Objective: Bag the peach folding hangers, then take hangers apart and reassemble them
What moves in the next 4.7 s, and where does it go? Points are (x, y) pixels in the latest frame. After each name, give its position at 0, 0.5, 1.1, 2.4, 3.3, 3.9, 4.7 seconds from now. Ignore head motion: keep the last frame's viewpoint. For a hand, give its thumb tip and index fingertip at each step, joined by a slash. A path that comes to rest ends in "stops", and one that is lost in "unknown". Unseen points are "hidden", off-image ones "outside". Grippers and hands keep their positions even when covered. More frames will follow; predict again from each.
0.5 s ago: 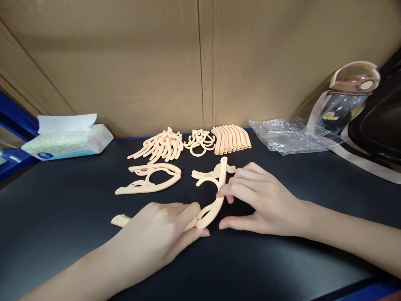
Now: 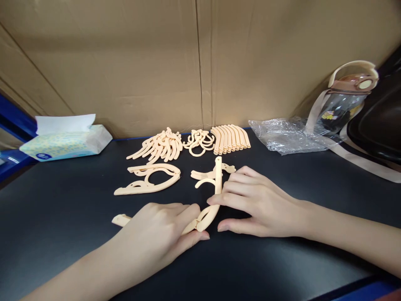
peach hanger frame with hook and two hinged arms: (202, 221) (228, 213) (234, 192) (248, 184) (248, 185) (247, 190) (247, 188)
pair of peach hanger end pieces: (210, 175) (210, 175) (210, 175) (207, 183) (202, 193) (201, 196) (201, 200)
left hand: (205, 231)/(186, 236) (202, 235)/(193, 230) (204, 222)/(202, 204) (205, 223)/(198, 192) (204, 217)/(200, 205) (197, 214)/(195, 209) (192, 212)/(193, 212)
right hand: (217, 229)/(211, 205) (222, 194)/(223, 198) (234, 183)/(229, 184) (251, 164)/(241, 169) (250, 164)/(244, 170) (249, 226)/(247, 213) (235, 168)/(227, 166)

